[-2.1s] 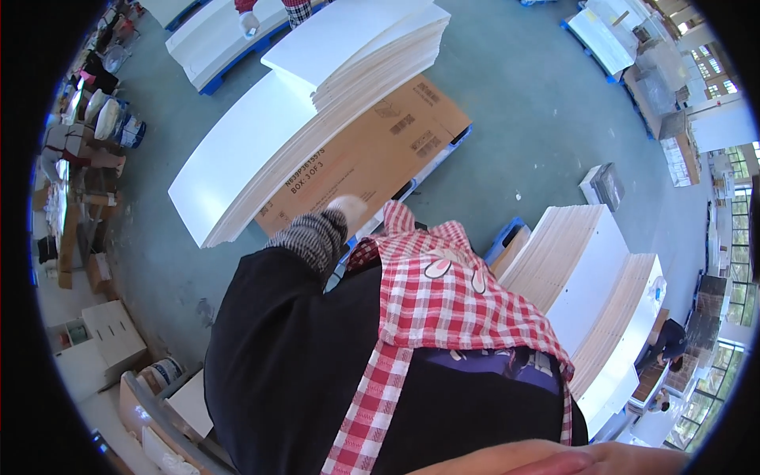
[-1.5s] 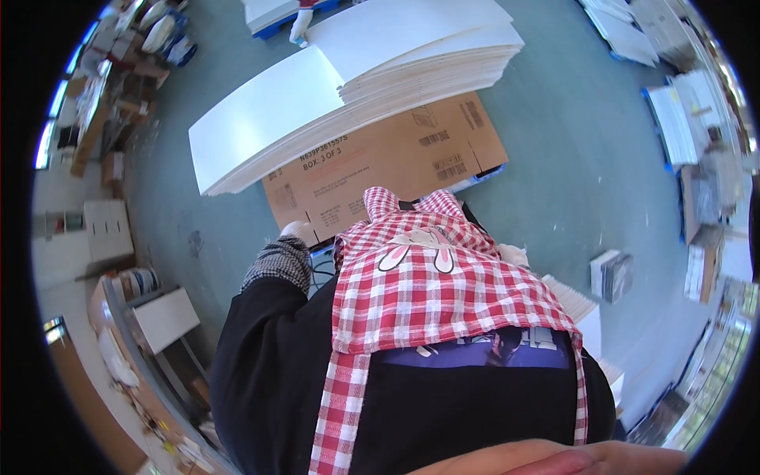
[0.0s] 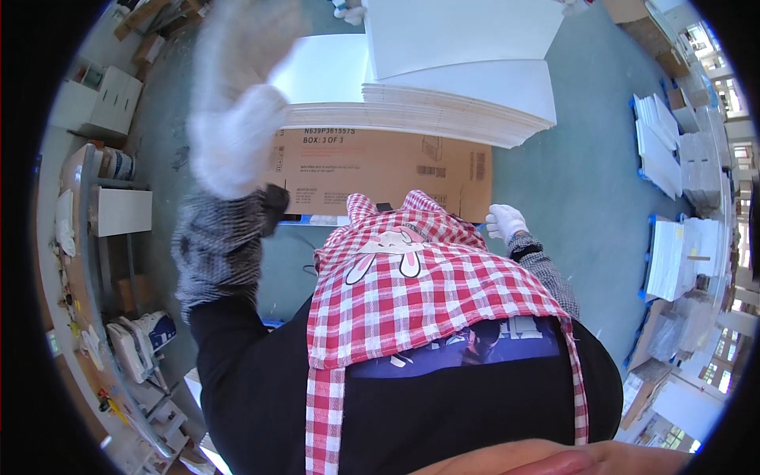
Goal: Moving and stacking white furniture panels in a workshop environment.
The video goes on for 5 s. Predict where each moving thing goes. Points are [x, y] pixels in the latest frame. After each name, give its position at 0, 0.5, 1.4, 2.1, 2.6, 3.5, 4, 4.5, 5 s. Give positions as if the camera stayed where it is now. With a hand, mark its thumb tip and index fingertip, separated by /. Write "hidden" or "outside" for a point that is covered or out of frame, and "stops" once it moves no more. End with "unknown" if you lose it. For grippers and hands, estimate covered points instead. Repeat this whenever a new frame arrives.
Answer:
right hand: [494, 209]/[490, 210] [484, 214]/[487, 218] [464, 214]/[464, 219] [448, 229]/[447, 239] [449, 233]/[447, 243] [444, 258]/[445, 257] [445, 252]/[445, 252] stops

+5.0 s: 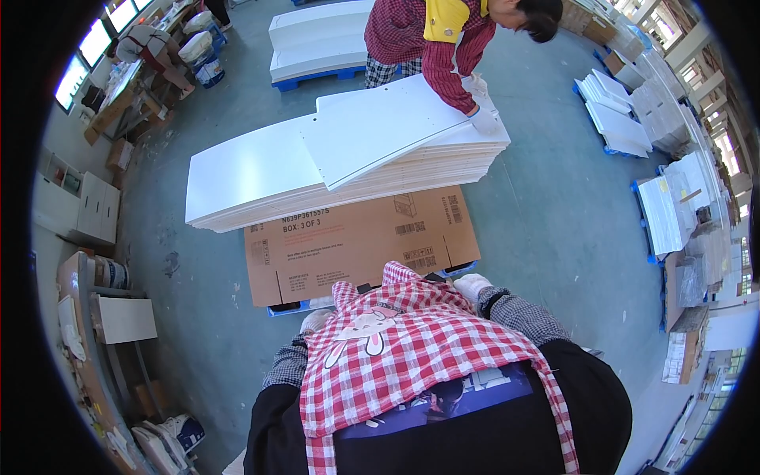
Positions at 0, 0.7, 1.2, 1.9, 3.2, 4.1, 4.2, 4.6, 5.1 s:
left hand: [332, 313]/[332, 315] [332, 318]/[331, 317] [348, 316]/[342, 315] [346, 312]/[348, 309] [347, 312]/[348, 310] [350, 318]/[346, 316] [347, 314]/[343, 313] [339, 321]/[338, 318] [334, 315]/[335, 314]

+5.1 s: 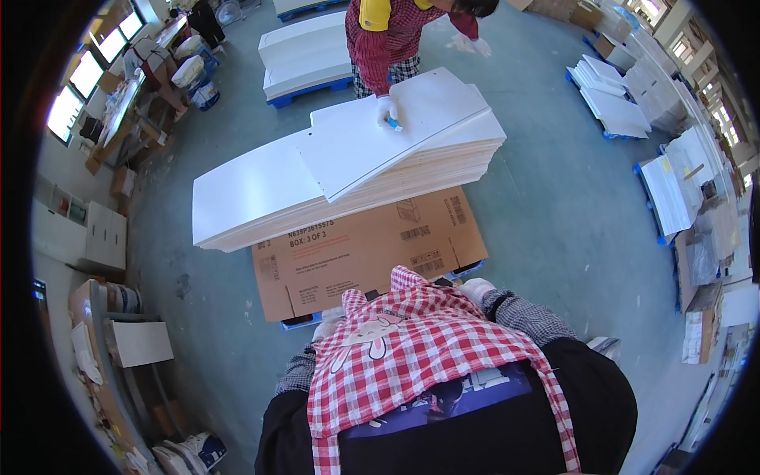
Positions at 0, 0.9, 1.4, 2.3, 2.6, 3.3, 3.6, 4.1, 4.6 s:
left hand: [348, 326]/[349, 324] [368, 330]/[363, 331] [424, 354]/[416, 353] [383, 353]/[373, 350] [378, 355]/[370, 352] [394, 348]/[388, 347] [392, 346]/[386, 345] [388, 342]/[379, 341] [385, 338]/[375, 334]
right hand: [453, 288]/[464, 291] [488, 308]/[488, 306] [530, 319]/[528, 318] [487, 308]/[486, 315] [493, 307]/[493, 313] [497, 320]/[499, 315] [495, 316]/[495, 311] stops

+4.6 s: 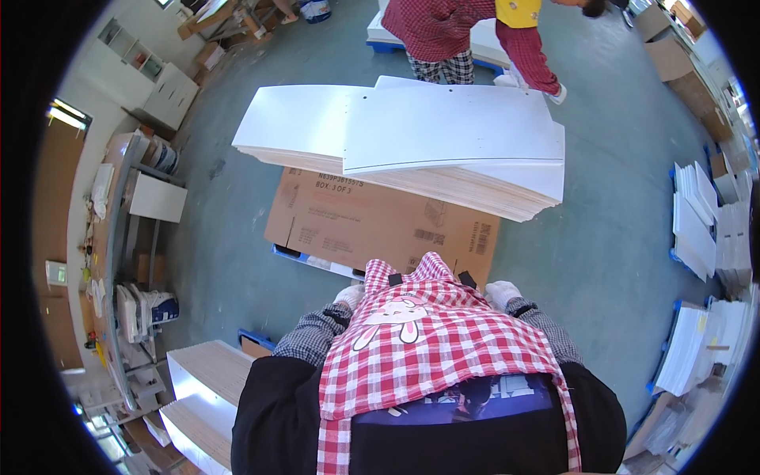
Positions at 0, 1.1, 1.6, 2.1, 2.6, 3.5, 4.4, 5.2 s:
right hand: [487, 292]/[488, 296] [484, 283]/[482, 281] [479, 278]/[482, 283] [481, 271]/[483, 281] [481, 273]/[482, 276] [481, 279]/[483, 278] [480, 276]/[482, 276] [483, 287]/[488, 285]

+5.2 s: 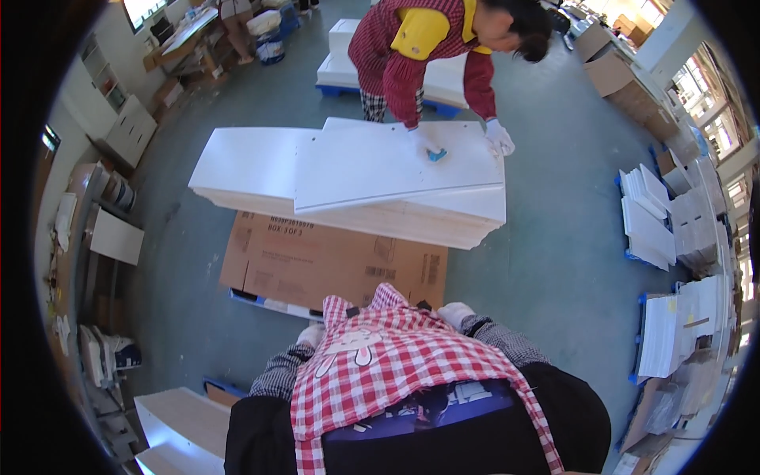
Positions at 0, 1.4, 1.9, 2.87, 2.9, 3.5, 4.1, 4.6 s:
left hand: [331, 333]/[328, 330] [337, 341]/[332, 342] [339, 341]/[333, 342] stops

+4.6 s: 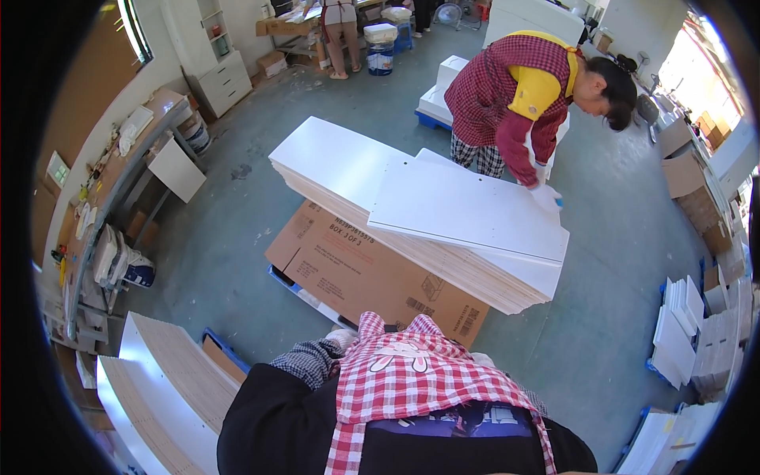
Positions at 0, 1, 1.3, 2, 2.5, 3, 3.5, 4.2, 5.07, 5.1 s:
left hand: [361, 342]/[359, 339] [385, 224]/[379, 218] [381, 236]/[379, 231] [354, 348]/[352, 350] [372, 341]/[370, 342] [371, 347]/[368, 346] [368, 348]/[363, 349] [362, 348]/[358, 347] [348, 340]/[344, 341] [345, 339]/[341, 340]
right hand: [459, 359]/[460, 359] [477, 384]/[479, 385] [477, 392]/[476, 393] [474, 371]/[475, 370] [476, 368]/[478, 367] [474, 369]/[475, 366] [474, 367]/[475, 367] [471, 369]/[471, 368] [457, 362]/[459, 362] [456, 362]/[457, 362]

